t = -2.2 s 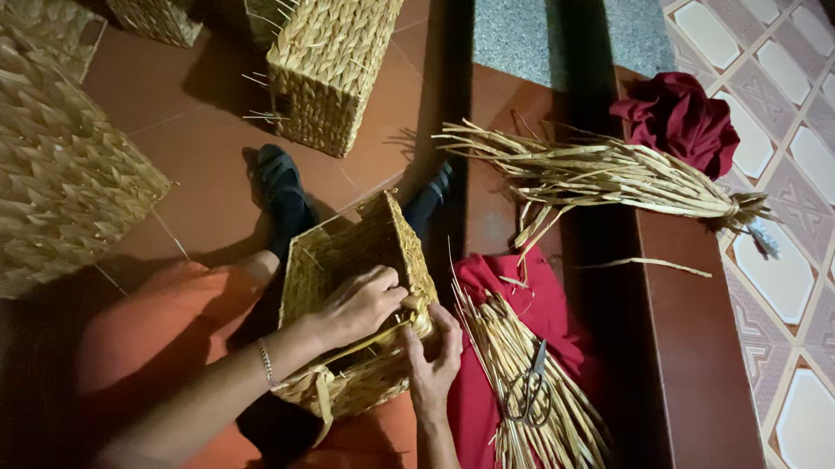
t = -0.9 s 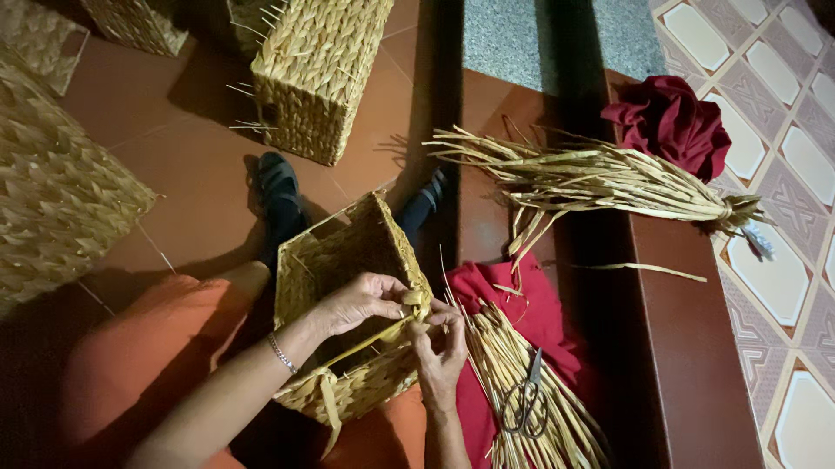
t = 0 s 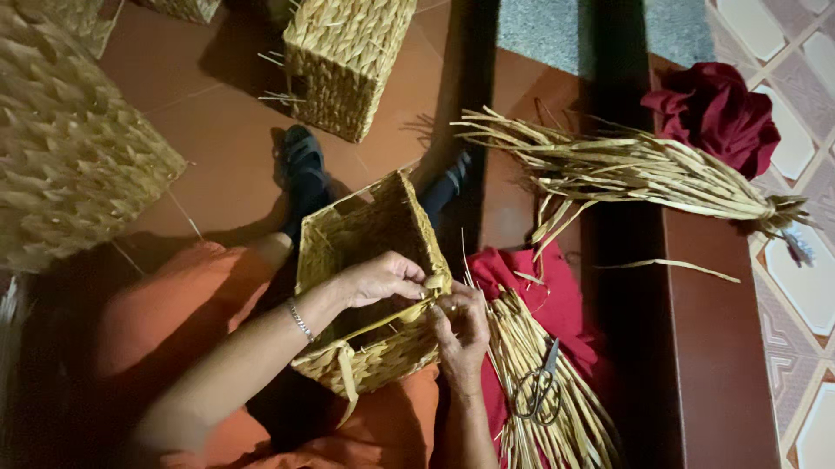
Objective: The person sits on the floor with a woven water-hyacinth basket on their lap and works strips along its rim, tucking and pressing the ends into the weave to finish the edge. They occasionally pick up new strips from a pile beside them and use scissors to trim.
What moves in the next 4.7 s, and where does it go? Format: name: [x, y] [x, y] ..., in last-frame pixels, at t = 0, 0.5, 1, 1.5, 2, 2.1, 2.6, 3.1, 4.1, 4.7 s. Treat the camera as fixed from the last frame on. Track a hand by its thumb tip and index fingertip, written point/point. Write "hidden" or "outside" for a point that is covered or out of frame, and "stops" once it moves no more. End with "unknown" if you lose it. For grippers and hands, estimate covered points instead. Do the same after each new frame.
small open woven basket: [370, 280] [372, 286] [368, 289] [369, 289] [367, 291] [367, 291] [367, 292] [372, 295] [370, 306] [370, 306]
long narrow hyacinth strip: hidden hidden hidden hidden hidden hidden hidden hidden [543, 423] [478, 351]
dark metal scissors: [540, 384] [540, 384] [540, 384] [540, 384] [540, 384] [540, 384] [540, 384] [551, 390] [561, 390] [582, 395]
left hand: [429, 296]/[434, 294] [422, 295]/[420, 300] [429, 309]/[418, 315] [422, 315]/[421, 317] [411, 323]/[412, 321] [411, 322]/[410, 320] [402, 321]/[401, 321] [442, 330]/[446, 310] [449, 321]/[459, 327] [318, 266]/[328, 256]
right hand: [434, 311]/[443, 302] [427, 317]/[435, 313] [450, 329]/[449, 330] [433, 335]/[427, 348] [414, 350]/[410, 358] [427, 351]/[420, 364] [502, 341]/[511, 350] [523, 333]/[517, 334] [545, 369]/[555, 359] [553, 368]/[558, 363]

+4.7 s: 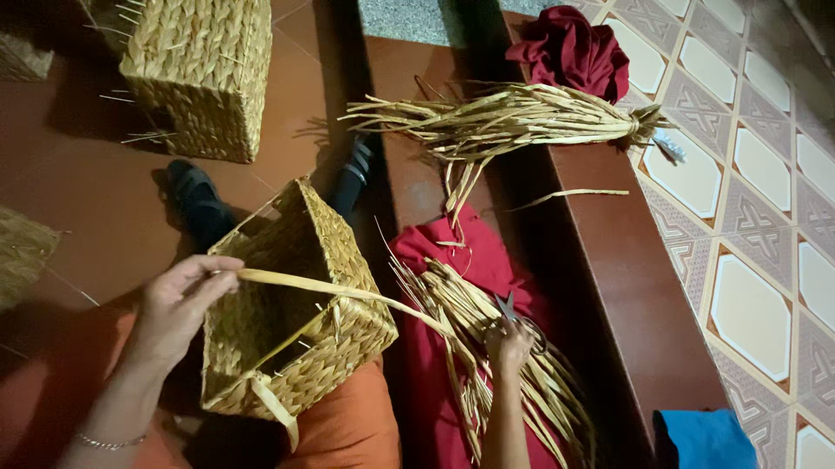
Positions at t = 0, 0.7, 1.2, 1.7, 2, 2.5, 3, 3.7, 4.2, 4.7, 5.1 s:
long narrow hyacinth strip: [385, 301] [402, 319] [524, 407] [464, 370] stops
long wide hyacinth strip: hidden hidden hidden hidden hidden hidden [487, 336] [501, 290] [473, 260] [355, 334] [325, 366]
left hand: [230, 278]/[239, 265] [184, 288]/[185, 275] [374, 327]/[382, 300] [338, 340]/[336, 294] [336, 339]/[337, 294] [333, 340]/[335, 295] [334, 342]/[333, 298] [330, 338]/[334, 295] [359, 330]/[349, 288] [339, 319]/[344, 313] [312, 365]/[316, 359]
right hand: [495, 311]/[498, 305] [521, 344]/[522, 340] [576, 390]/[586, 400] [456, 313]/[464, 312] [442, 323]/[456, 320] [445, 329]/[457, 317] [466, 308]/[476, 297] [490, 272]/[496, 271] [460, 247]/[457, 244] [358, 314]/[353, 317] [323, 360]/[324, 349]

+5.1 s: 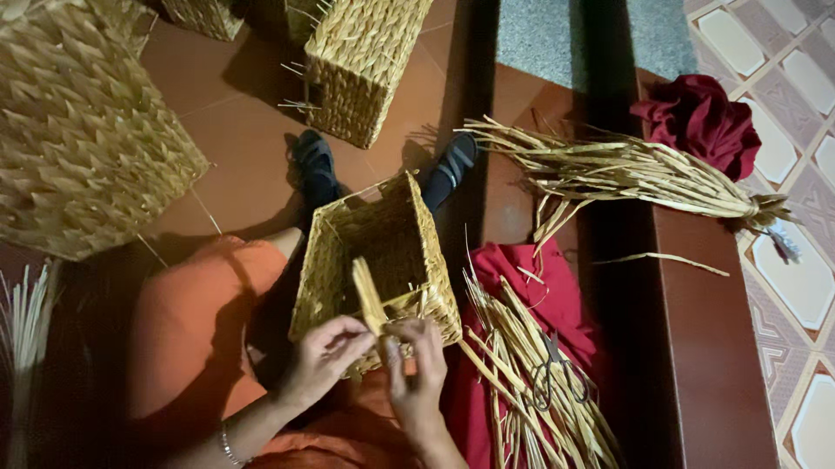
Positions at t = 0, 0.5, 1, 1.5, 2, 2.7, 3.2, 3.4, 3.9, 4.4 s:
small open woven basket: [374, 271] [374, 271] [369, 271] [390, 266] [395, 269] stops
long wide hyacinth strip: [389, 349] [372, 442] [543, 349] [511, 345] stops
flat hyacinth rim-wrapping strip: [361, 389] [361, 389] [341, 351] [372, 320] [451, 306] [384, 232] [392, 254] [389, 246] [407, 339] [438, 359]
left hand: [367, 345]/[371, 340] [290, 424]/[292, 404] [339, 343]/[347, 323] [369, 296]/[367, 294] [384, 317]/[384, 307] [392, 297]/[387, 289] [376, 323]/[382, 301] [372, 319]/[376, 311] [373, 320]/[376, 311] [375, 323]/[369, 315]
right hand: [385, 342]/[390, 331] [302, 421]/[306, 402] [559, 323]/[557, 324] [388, 362]/[393, 338] [565, 351]/[495, 341] [413, 333]/[413, 321] [399, 326]/[406, 307] [389, 346]/[399, 331] [435, 366]/[437, 357] [492, 401]/[488, 388]

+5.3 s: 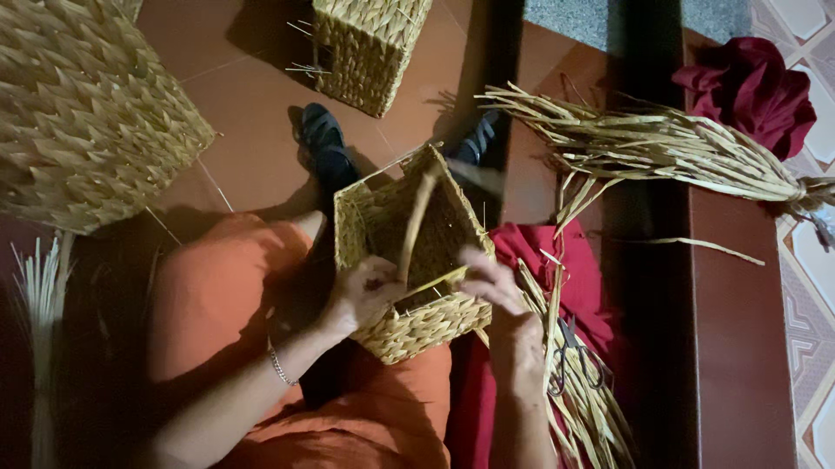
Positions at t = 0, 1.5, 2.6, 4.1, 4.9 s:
flat hyacinth rim-wrapping strip: [428, 182] [467, 339] [418, 303] [432, 298] [407, 286]
left hand: [406, 285]/[400, 276] [403, 311]/[403, 296] [414, 293]/[419, 303] [417, 301]/[426, 303] [413, 293]/[417, 294]
right hand: [484, 302]/[471, 278] [546, 385]/[518, 379] [419, 314]/[420, 304] [448, 303]/[450, 290] [434, 322]/[443, 317]

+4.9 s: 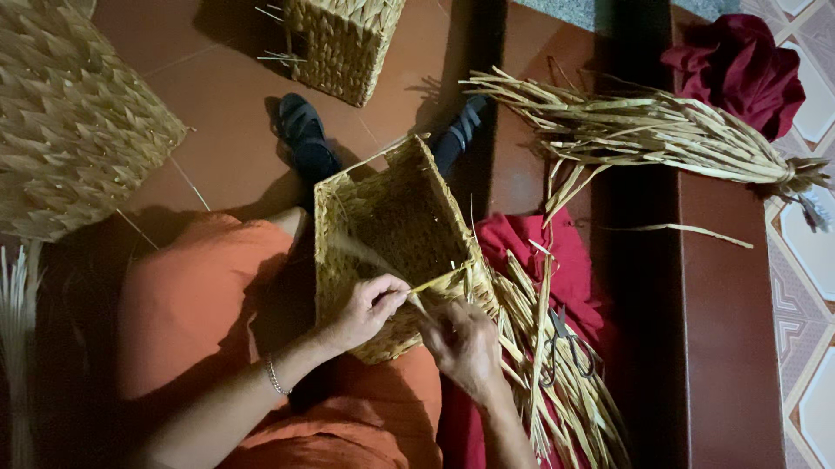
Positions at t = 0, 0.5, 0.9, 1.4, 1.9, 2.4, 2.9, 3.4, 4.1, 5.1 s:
small open woven basket: [402, 249] [395, 250] [406, 253] [423, 254] [411, 265] stops
flat hyacinth rim-wrapping strip: [398, 287] [464, 342] [521, 267] [492, 239] [436, 338] [445, 341] [570, 358] [476, 267] [429, 349] [457, 368]
left hand: [405, 293]/[409, 293] [409, 316]/[413, 307] [418, 311]/[419, 313] [445, 316]/[453, 305] [426, 331]/[426, 338] [435, 327]/[437, 325] [449, 333]/[437, 331] [438, 324]/[438, 308] [433, 335]/[443, 314] [431, 343]/[436, 331]
right hand: [428, 323]/[437, 317] [496, 363]/[509, 368] [495, 261]/[509, 248] [453, 353]/[463, 339] [438, 342]/[449, 334] [465, 375]/[473, 374] [532, 348]/[545, 341] [514, 354]/[523, 352] [426, 359]/[449, 343] [485, 390]/[483, 419]

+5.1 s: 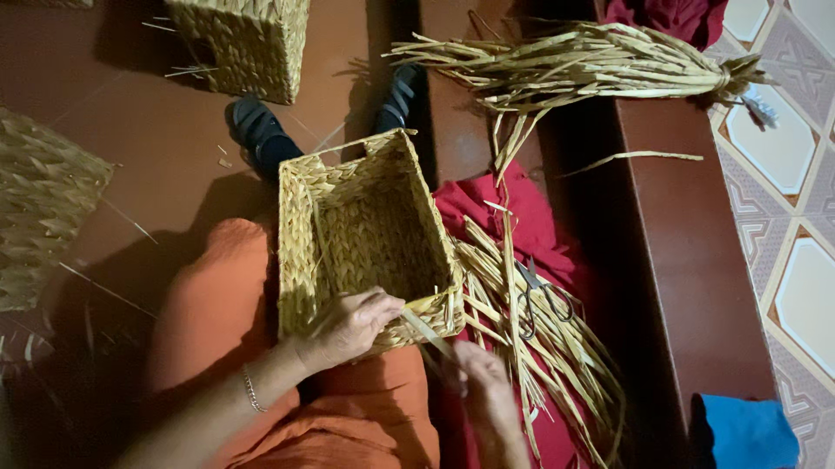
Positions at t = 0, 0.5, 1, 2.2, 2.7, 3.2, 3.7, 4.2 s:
flat hyacinth rim-wrapping strip: [431, 336] [417, 217] [406, 235] [380, 246] [385, 262] [398, 271] [404, 274] [408, 275]
left hand: [400, 318]/[402, 305] [404, 274]/[404, 267] [391, 239]/[415, 233] [368, 200]/[376, 221] [403, 280]/[401, 270] [416, 297]/[425, 289] [417, 306]/[426, 306] [421, 303]/[426, 301]
right hand: [461, 351]/[466, 379] [546, 337]/[516, 319] [428, 313]/[453, 307] [424, 310]/[440, 316] [426, 311]/[441, 316] [427, 310]/[443, 314] [428, 316]/[440, 311] [429, 312]/[434, 312]

